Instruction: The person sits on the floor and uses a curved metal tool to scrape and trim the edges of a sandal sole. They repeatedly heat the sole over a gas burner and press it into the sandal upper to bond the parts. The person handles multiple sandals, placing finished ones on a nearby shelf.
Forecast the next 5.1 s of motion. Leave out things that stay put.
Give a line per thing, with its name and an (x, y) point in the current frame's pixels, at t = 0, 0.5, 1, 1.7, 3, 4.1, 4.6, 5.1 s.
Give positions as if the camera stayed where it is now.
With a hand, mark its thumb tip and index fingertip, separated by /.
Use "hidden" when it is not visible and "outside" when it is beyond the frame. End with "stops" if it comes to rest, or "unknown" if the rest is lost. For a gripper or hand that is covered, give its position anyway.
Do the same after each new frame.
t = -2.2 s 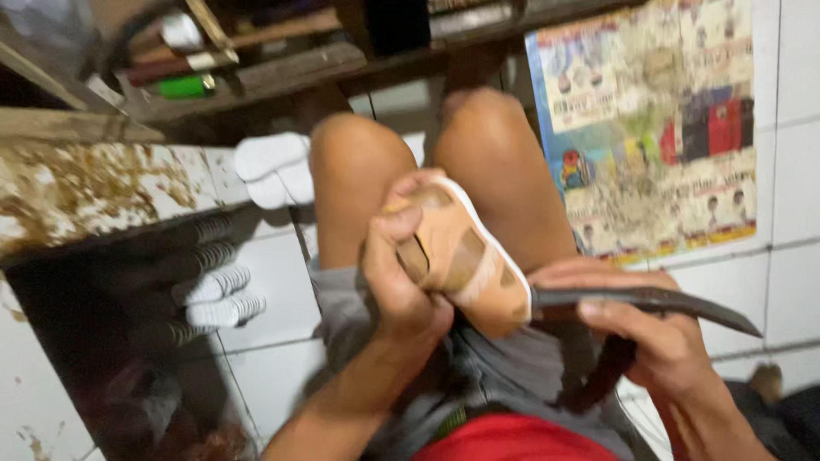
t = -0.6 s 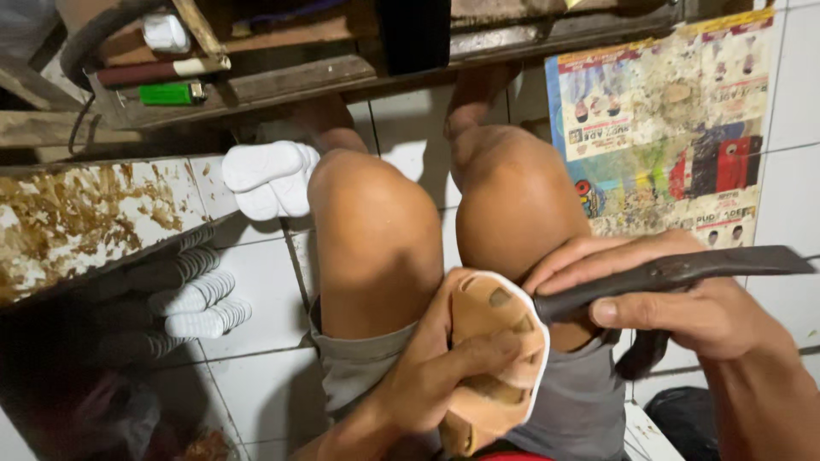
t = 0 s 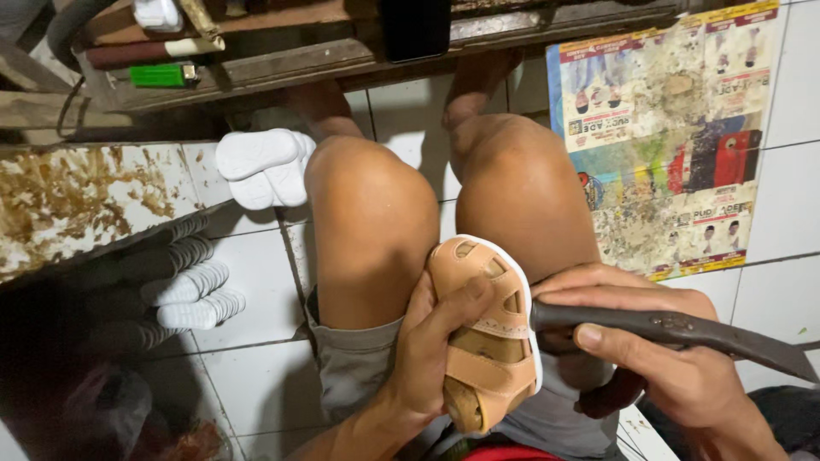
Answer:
tan sandal with white sole: (484, 330) (486, 323) (480, 315) (481, 314) (500, 318) (518, 315) (531, 328) (432, 302)
curved metal cobbler's hammer: (660, 333) (661, 351) (655, 398) (660, 345) (678, 296) (686, 270) (695, 269) (661, 326)
left hand: (479, 281)/(485, 265) (472, 268)/(501, 267) (471, 269)/(491, 258) (487, 282)/(498, 272) (532, 326)/(509, 283) (540, 347)/(516, 304) (548, 361)/(533, 318) (441, 384)/(341, 202)
right hand: (591, 335)/(557, 313) (596, 357)/(560, 330) (578, 375)/(557, 338) (578, 358)/(545, 330) (613, 317)/(574, 289) (611, 319)/(564, 301) (595, 350)/(590, 324) (648, 317)/(588, 282)

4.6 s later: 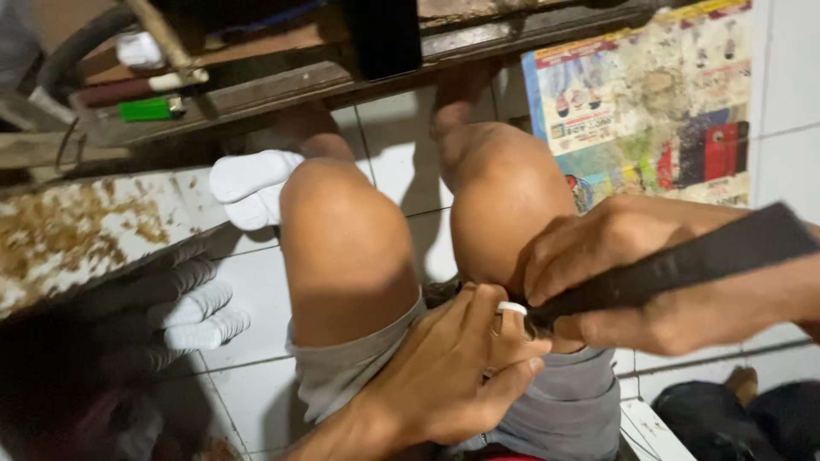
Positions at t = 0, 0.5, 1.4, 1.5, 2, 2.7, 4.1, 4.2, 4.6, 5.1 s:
tan sandal with white sole: (515, 336) (391, 320) (422, 270) (419, 270) (450, 276) (450, 315) (452, 315) (451, 316) (452, 322) (453, 314)
curved metal cobbler's hammer: (673, 269) (681, 376) (643, 388) (635, 369) (619, 327) (646, 385) (573, 310) (590, 312) (611, 368) (573, 304)
left hand: (534, 368)/(515, 326) (398, 402)/(300, 228) (458, 271)/(353, 204) (461, 284)/(355, 212) (504, 303)/(459, 246) (420, 303)/(417, 226) (450, 301)/(458, 232) (460, 299)/(461, 230) (438, 316)/(447, 241) (459, 321)/(456, 247)
right hand: (579, 355)/(575, 328) (634, 318)/(575, 285) (557, 349)/(526, 312) (559, 347)/(523, 317) (572, 324)/(538, 296) (581, 352)/(545, 318) (535, 316)/(504, 292) (549, 324)/(515, 304) (555, 347)/(525, 319) (537, 303)/(511, 272)

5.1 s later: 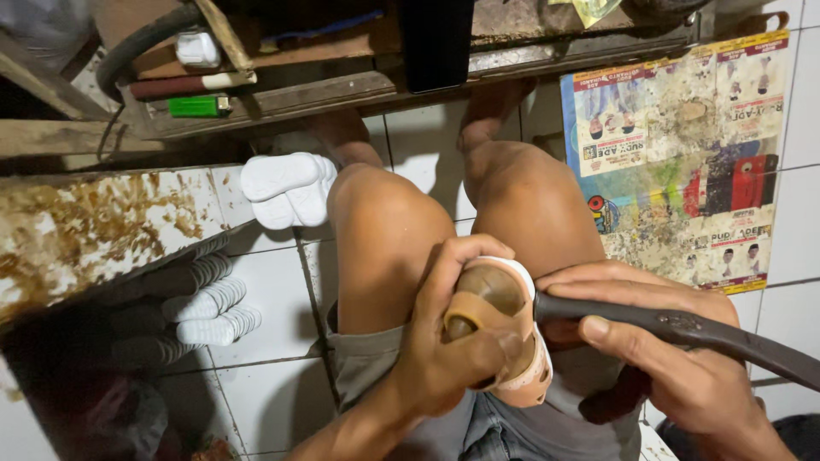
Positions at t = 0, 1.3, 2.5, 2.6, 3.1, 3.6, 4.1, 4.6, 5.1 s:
tan sandal with white sole: (500, 328) (608, 373) outside (659, 446) (661, 282) (656, 266) (673, 313) (490, 338) (500, 336)
curved metal cobbler's hammer: (669, 328) outside stops
left hand: (508, 335)/(502, 261) outside/(622, 281) outside/(681, 413) outside/(656, 358) (656, 322)/(653, 261) (654, 323)/(678, 219) (630, 396)/(647, 262) (489, 386)/(479, 282) (497, 387)/(463, 252)
right hand: (583, 322)/(555, 290) (595, 433)/(656, 370) outside/(655, 375) outside (695, 313)/(790, 194) (659, 273)/(658, 196) (673, 359)/(657, 267) (599, 366)/(525, 291) (596, 368)/(527, 277)

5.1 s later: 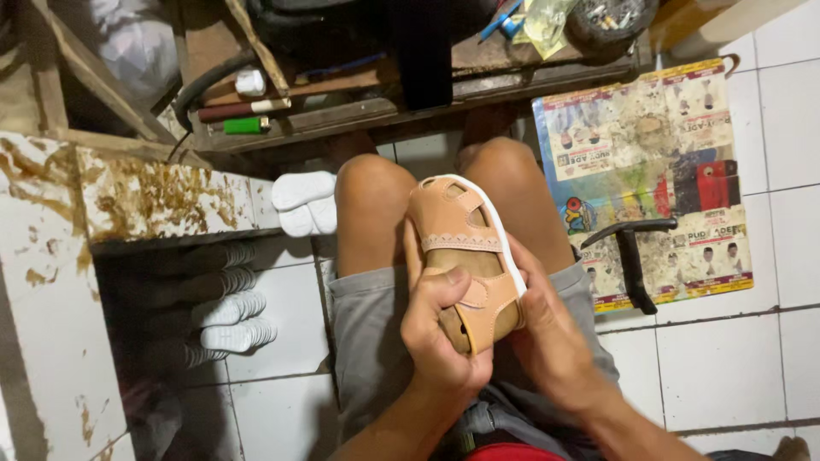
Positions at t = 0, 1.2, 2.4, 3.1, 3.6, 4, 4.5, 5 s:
tan sandal with white sole: (464, 261) (469, 254) (461, 236) (524, 302) (487, 299) (486, 281) (511, 285) (425, 253)
curved metal cobbler's hammer: (629, 250) (638, 293) (608, 269) (613, 253) (670, 264) (627, 252) (632, 206) (674, 240)
left hand: (452, 277)/(435, 198) (462, 246)/(432, 196) (454, 245)/(425, 182) (551, 322)/(513, 243) (505, 288)/(486, 246) (513, 291)/(495, 256) (530, 316)/(526, 298) (383, 313)/(350, 179)
right hand: (538, 279)/(492, 229) (598, 301)/(562, 286) (539, 284)/(519, 262) (589, 255)/(604, 235) (657, 251)/(597, 240) (583, 264)/(548, 256) (569, 269)/(539, 261) (663, 212)/(601, 209)

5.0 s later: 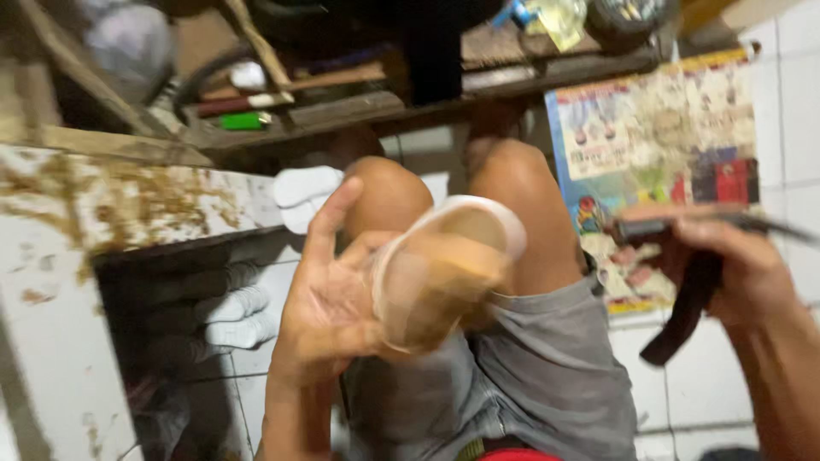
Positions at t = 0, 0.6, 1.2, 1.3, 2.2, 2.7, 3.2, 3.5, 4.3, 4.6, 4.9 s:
tan sandal with white sole: (442, 271) (488, 307) (476, 264) (505, 262) (668, 172) (667, 174) (728, 130) (635, 191) (656, 407) (461, 415) outside
curved metal cobbler's hammer: (702, 254) (681, 345) (634, 223) (637, 232) (690, 251) stops
left hand: (400, 341)/(360, 189) (508, 338)/(488, 241) (427, 317)/(422, 205) (439, 318)/(448, 219) (631, 325)/(636, 280) (627, 322)/(635, 282) (585, 244)/(593, 212) (639, 162)/(646, 165) (614, 452)/(643, 339) outside/(431, 356) outside
right hand: (687, 220)/(620, 213) (631, 324)/(579, 281) (608, 223)/(623, 198) (611, 229)/(628, 202) (643, 190)/(700, 177) (648, 192)/(688, 186) (735, 172)/(717, 165) (657, 250)/(620, 247) (703, 373)/(634, 310) (521, 275)/(472, 252) (251, 413)/(199, 374)

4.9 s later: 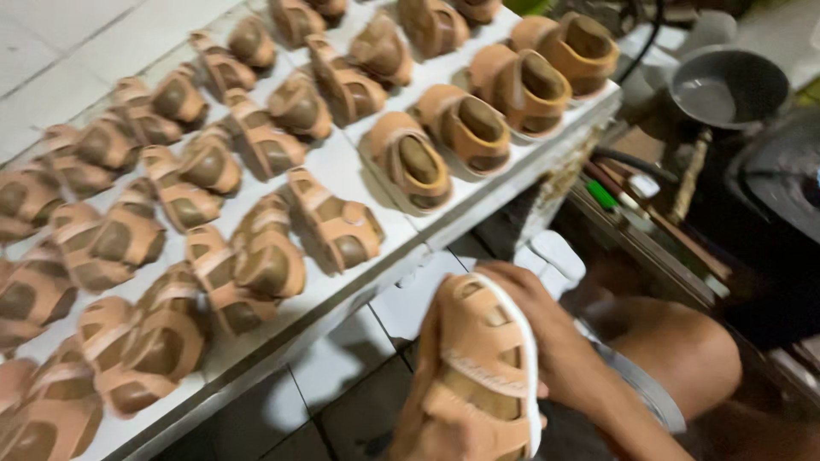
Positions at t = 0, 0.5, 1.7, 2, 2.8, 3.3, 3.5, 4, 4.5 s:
tan sandal with white sole: (482, 369) (333, 272) (371, 189) hidden hidden hidden hidden hidden hidden
tan sandal upper without sole: (336, 220) (415, 240) outside outside outside outside outside outside outside
white rubber sole: (556, 256) (556, 256) (556, 256) (556, 256) (562, 260) (542, 277) (543, 259) outside outside
left hand: (494, 396)/(495, 304) (336, 295)/(281, 212) (455, 255)/(450, 220) (594, 284)/(612, 271) (546, 270)/(553, 264) (523, 290)/(523, 275) (549, 267)/(552, 252) outside outside
right hand: (498, 322)/(493, 270) (436, 291)/(438, 238) outside/(809, 346) outside outside outside outside outside outside

